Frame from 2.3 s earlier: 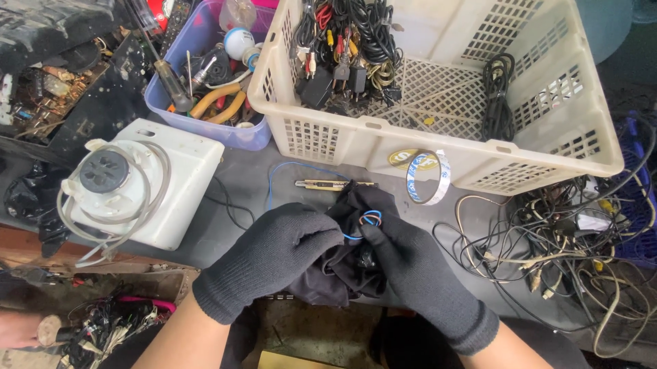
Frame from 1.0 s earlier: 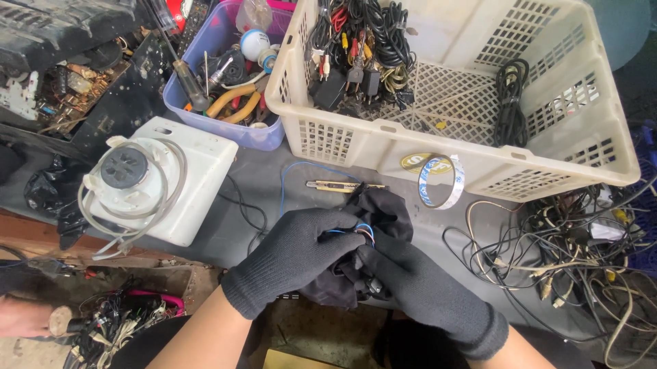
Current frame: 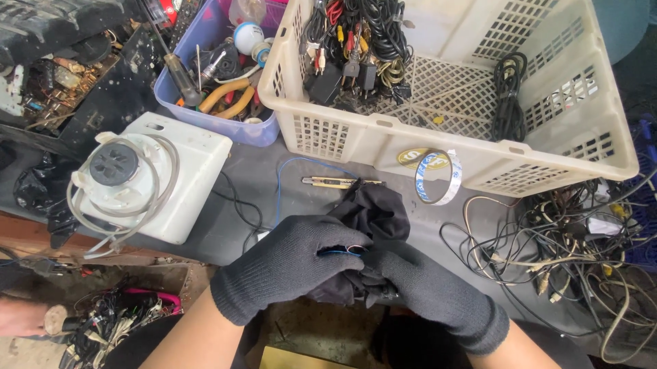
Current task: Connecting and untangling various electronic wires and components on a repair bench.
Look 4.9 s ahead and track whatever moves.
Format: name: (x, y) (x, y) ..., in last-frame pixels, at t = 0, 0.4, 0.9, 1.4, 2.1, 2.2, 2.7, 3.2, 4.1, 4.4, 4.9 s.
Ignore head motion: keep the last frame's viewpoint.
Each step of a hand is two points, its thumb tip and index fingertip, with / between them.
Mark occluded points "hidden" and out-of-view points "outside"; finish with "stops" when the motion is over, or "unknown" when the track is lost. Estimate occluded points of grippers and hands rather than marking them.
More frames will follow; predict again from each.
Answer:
blue wire bundle with white connector: (351, 251) (360, 256) hidden hidden (366, 217) (366, 217) (366, 222) (389, 207) (361, 228) (388, 214) (380, 213)
left hand: (360, 262)/(366, 243) (362, 261)/(378, 242) (349, 251)/(369, 244) (355, 239)/(363, 229) (361, 221)/(363, 215) (363, 219)/(367, 212) (358, 221)/(364, 218) (356, 235)/(350, 244) (338, 234)/(343, 216) (330, 225)/(330, 209) (328, 201)/(330, 223)
right hand: (369, 261)/(351, 271) (377, 282)/(361, 265) (367, 253)/(375, 280) (357, 248)/(354, 248) (375, 230)/(357, 229) (374, 229)/(355, 233) (362, 232)/(350, 255) (388, 212)/(362, 223) (368, 237)/(363, 253) (388, 223)/(355, 219) (380, 223)/(370, 245)

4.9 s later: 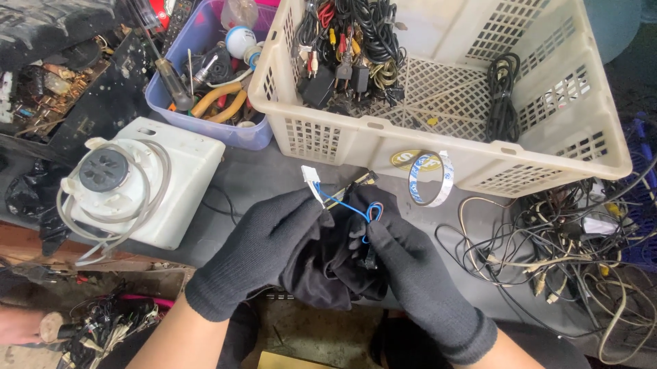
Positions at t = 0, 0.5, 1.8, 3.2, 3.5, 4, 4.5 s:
blue wire bundle with white connector: (371, 214) (355, 218) (364, 216) (394, 208) (406, 206) (387, 209) (358, 221)
left hand: (318, 204)/(320, 226) (342, 211)/(366, 195) (359, 235)/(357, 192) (382, 279)/(378, 199) (367, 254)/(375, 214) (361, 250)/(353, 252) (350, 236)/(346, 242)
right hand: (372, 224)/(362, 247) (360, 228)/(352, 250) (370, 224)/(360, 234) (390, 210)/(370, 204) (399, 207)/(383, 220) (388, 209)/(362, 201) (359, 228)/(364, 253)

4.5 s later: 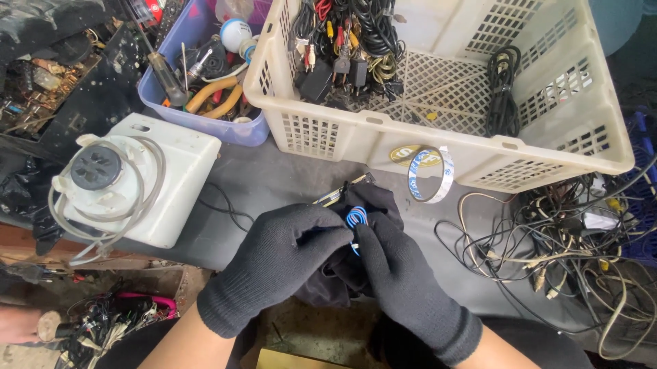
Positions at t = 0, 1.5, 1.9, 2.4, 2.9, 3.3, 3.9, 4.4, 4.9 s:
blue wire bundle with white connector: (356, 218) (358, 224) (351, 238) (349, 237) (339, 232) (330, 226) (364, 201) (364, 202) (354, 208)
left hand: (348, 233)/(344, 240) (357, 225)/(355, 229) (352, 235)/(357, 233) (345, 225)/(346, 235) (328, 217)/(326, 243) (329, 210)/(324, 235) (334, 210)/(352, 201) (350, 213)/(365, 197) (340, 211)/(344, 204)
right hand: (357, 225)/(362, 251) (355, 247)/(344, 237) (351, 253)/(329, 250) (341, 249)/(331, 243) (342, 244)/(336, 203) (339, 244)/(338, 206) (370, 214)/(351, 207) (371, 213)/(347, 202) (360, 222)/(340, 203)

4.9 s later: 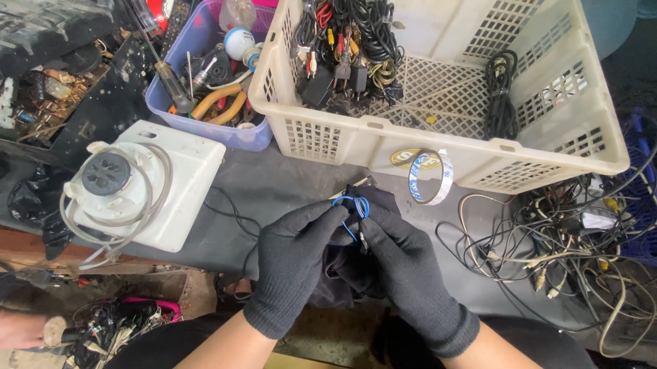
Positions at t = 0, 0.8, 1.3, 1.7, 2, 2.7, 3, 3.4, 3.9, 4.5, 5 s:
blue wire bundle with white connector: (357, 209) (344, 209) (354, 204) (352, 210) (352, 210) (349, 214) (342, 223) (358, 215) (366, 209) (352, 217) (351, 218)
left hand: (343, 212)/(347, 205) (362, 221)/(352, 214) (361, 206)/(365, 209) (347, 213)/(353, 217) (348, 213)/(337, 237) (350, 225)/(344, 184) (352, 227)/(352, 221) (351, 220)/(361, 224) (342, 226)/(322, 242) (349, 218)/(349, 230) (345, 215)/(343, 216)
right hand: (364, 222)/(344, 203) (357, 220)/(341, 201) (354, 204)/(341, 190) (359, 224)/(346, 200) (360, 223)/(346, 195) (356, 230)/(337, 221) (345, 242)/(336, 265) (361, 227)/(342, 237) (372, 217)/(355, 230) (354, 224)/(333, 225) (355, 229)/(334, 235)

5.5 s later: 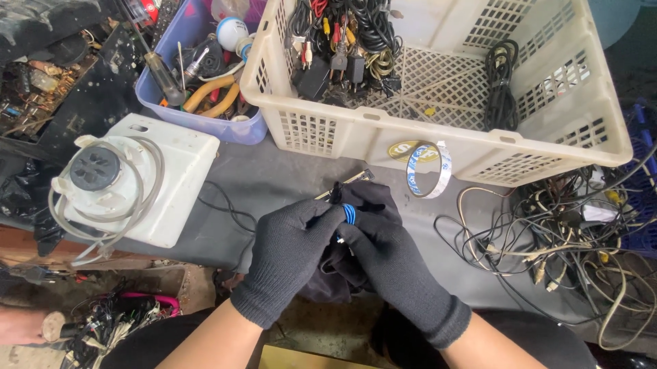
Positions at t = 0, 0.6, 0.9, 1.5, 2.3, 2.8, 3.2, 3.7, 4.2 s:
blue wire bundle with white connector: (349, 214) (362, 205) (360, 209) (364, 208) (380, 204) (388, 201) (388, 199) (386, 199) (358, 212)
left hand: (341, 211)/(326, 236) (345, 219)/(357, 206) (355, 221)/(354, 215) (356, 213)/(358, 209) (361, 242)/(371, 190) (355, 223)/(356, 222) (337, 216)/(332, 231) (356, 249)/(360, 244) (336, 215)/(336, 227)
right hand: (342, 224)/(327, 212) (358, 211)/(343, 201) (355, 216)/(340, 219) (359, 211)/(339, 193) (368, 206)/(351, 197) (387, 196)/(358, 188) (387, 192)/(358, 189) (385, 196)/(363, 206) (354, 215)/(331, 215)

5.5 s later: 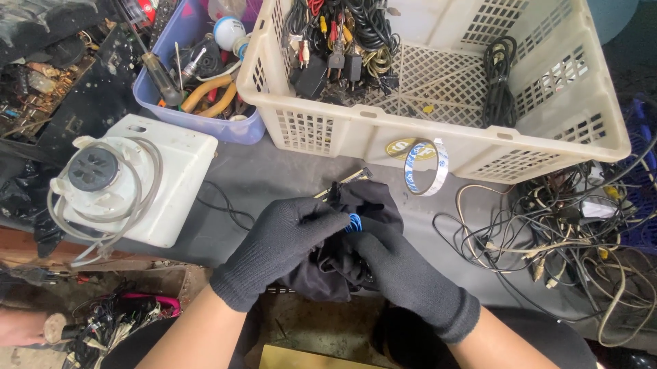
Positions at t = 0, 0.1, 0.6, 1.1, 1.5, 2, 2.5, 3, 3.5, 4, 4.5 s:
blue wire bundle with white connector: (353, 222) (355, 220) (354, 229) (356, 245) (350, 244) (358, 232) (359, 250) (375, 257) (346, 226) (337, 223) (336, 216)
left hand: (347, 220)/(340, 233) (341, 214)/(341, 224) (345, 226)/(347, 220) (347, 243)/(362, 236) (345, 236)/(350, 237) (354, 240)/(368, 224) (354, 251)/(367, 239) (345, 246)/(350, 246) (334, 225)/(343, 211) (329, 215)/(335, 206) (334, 213)/(350, 193)
right hand: (353, 232)/(352, 256) (357, 227)/(352, 249) (344, 238)/(349, 264) (346, 259)/(340, 269) (343, 258)/(330, 254) (340, 278)/(338, 264) (357, 268)/(348, 258) (352, 264)/(331, 233) (348, 243)/(333, 214) (335, 234)/(325, 203) (346, 226)/(339, 209)

